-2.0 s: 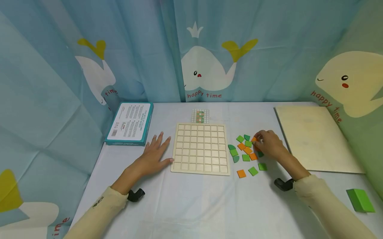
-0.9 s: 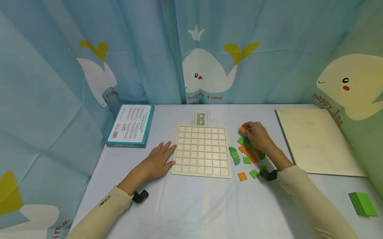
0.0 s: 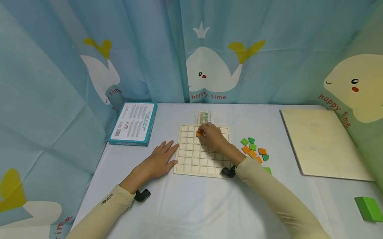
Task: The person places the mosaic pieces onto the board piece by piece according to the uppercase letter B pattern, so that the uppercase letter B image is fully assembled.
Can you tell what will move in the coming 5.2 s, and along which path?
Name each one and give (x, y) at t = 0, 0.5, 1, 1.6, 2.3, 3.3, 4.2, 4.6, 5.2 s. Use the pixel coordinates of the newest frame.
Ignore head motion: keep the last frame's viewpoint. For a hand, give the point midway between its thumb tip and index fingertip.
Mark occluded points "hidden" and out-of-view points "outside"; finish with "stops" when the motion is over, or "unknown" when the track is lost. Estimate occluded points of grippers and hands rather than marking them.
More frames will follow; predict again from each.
light green square tile: (245, 141) (245, 141) (243, 139) (242, 135) (239, 132) (205, 135) stops
right hand: (205, 135) (205, 137) (240, 135) (248, 135) (246, 131) (212, 136) (231, 136) (259, 138) (262, 135)

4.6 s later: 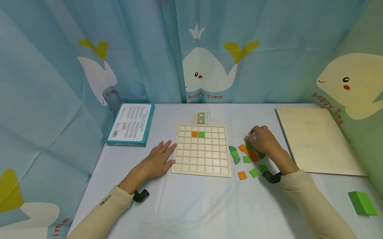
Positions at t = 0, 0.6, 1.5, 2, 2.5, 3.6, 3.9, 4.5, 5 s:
dark green quarter-circle tile: (249, 137) (249, 136) (250, 134) (230, 129) (209, 135) stops
right hand: (255, 136) (258, 133) (257, 135) (237, 130) (216, 135) (233, 130) (250, 134) (263, 143) (268, 149)

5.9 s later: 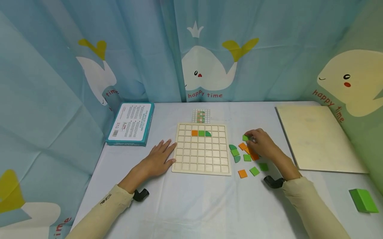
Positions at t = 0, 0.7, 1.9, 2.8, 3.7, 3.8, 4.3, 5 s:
light green square tile: (246, 138) (212, 135) (194, 139) stops
orange square tile: (242, 146) hidden hidden (238, 140) (208, 139) stops
right hand: (254, 139) (221, 135) (229, 139) (246, 140) (217, 140) (216, 141) (221, 142) (265, 145)

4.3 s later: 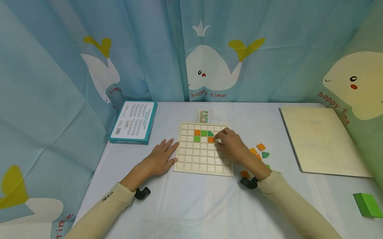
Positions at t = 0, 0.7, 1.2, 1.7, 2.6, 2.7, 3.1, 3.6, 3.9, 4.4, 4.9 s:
orange square tile: (261, 147) (260, 144) (256, 141) (223, 135) (197, 145) stops
light green square tile: (238, 153) (238, 153) (238, 153) hidden hidden hidden hidden (236, 151) (244, 144) (224, 140) (205, 145)
right hand: (224, 142) (269, 146) (263, 141) (230, 136) (206, 147) (209, 146) (241, 146) (245, 153) (250, 145) (231, 140) (212, 147)

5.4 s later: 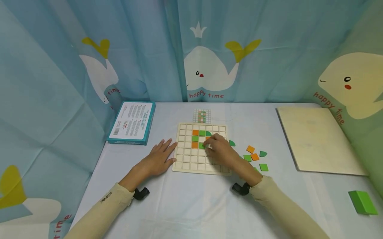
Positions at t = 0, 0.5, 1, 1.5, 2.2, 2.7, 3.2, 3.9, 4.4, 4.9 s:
dark green quarter-circle tile: (232, 143) (232, 143) (232, 142) (225, 142) (216, 143) (212, 144) stops
right hand: (213, 148) (238, 140) (238, 143) (232, 143) (221, 144) stops

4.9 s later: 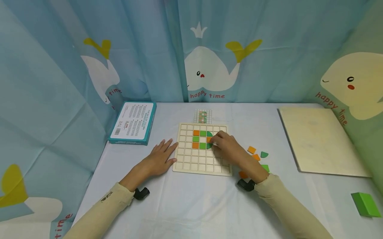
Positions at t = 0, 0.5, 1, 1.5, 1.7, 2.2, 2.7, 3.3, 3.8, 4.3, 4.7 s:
light green square tile: hidden (249, 159) (249, 159) (249, 159) (249, 159) (246, 155) (219, 150) (195, 152) stops
right hand: (221, 146) (254, 147) (259, 148) (258, 147) (258, 148) (254, 158) (228, 150) (203, 154) (216, 149) (255, 145) (255, 145)

